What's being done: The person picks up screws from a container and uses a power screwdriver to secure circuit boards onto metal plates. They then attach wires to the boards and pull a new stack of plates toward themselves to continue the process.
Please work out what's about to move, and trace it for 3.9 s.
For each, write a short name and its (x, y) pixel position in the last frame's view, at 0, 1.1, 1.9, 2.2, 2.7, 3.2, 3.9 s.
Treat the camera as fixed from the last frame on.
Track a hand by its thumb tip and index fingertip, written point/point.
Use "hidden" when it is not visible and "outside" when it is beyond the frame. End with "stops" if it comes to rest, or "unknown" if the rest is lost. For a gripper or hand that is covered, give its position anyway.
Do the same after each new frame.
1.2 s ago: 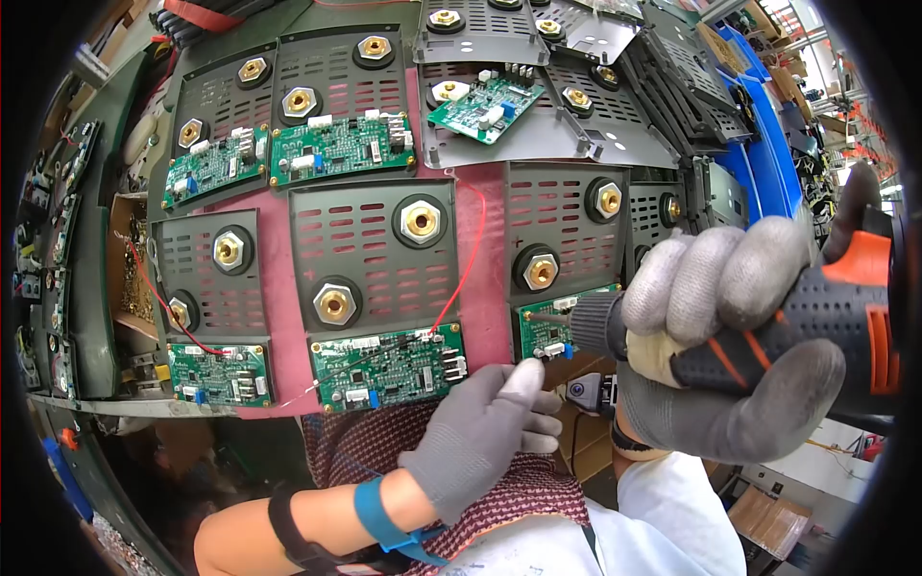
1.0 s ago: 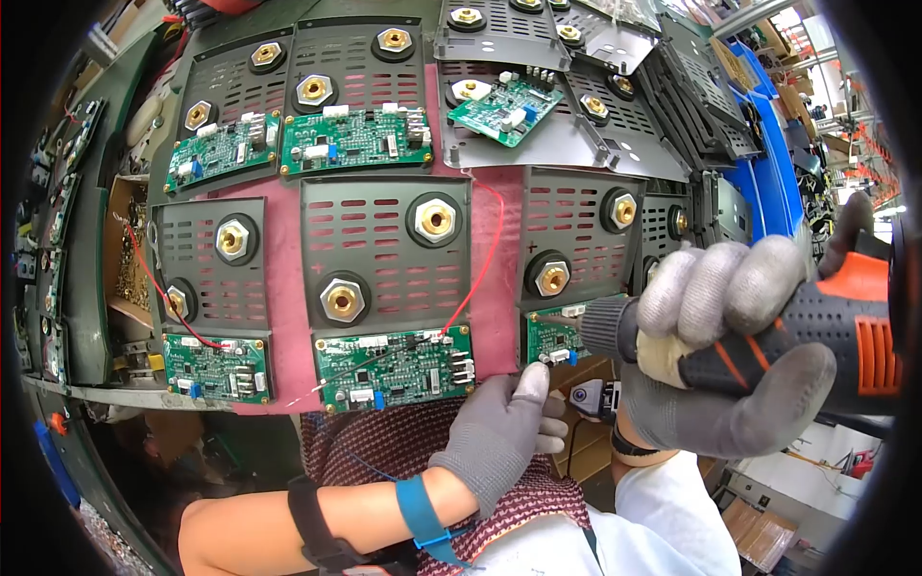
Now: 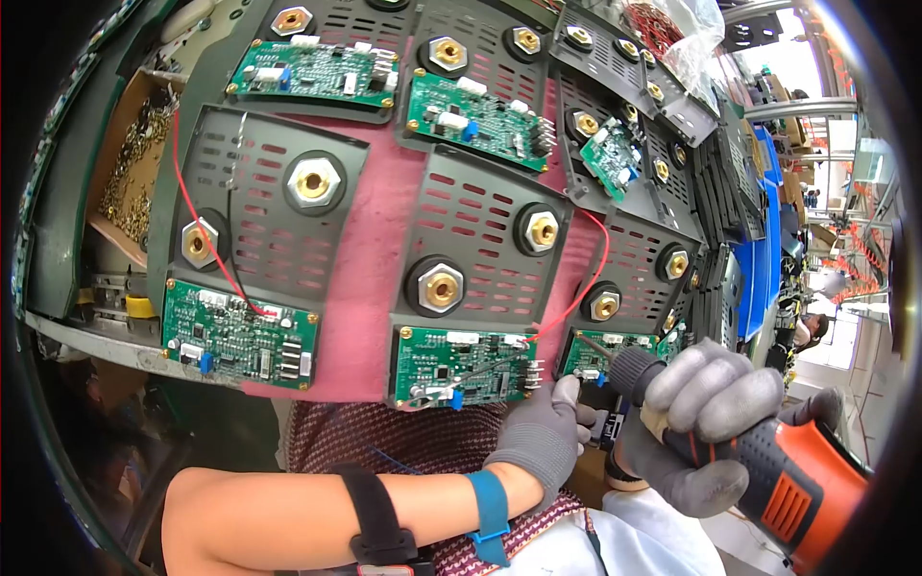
right hand: (726, 501)/(840, 361) (732, 17)/(722, 12) outside outside (621, 30)/(620, 28) (665, 46)/(655, 40) (556, 18)/(548, 1)

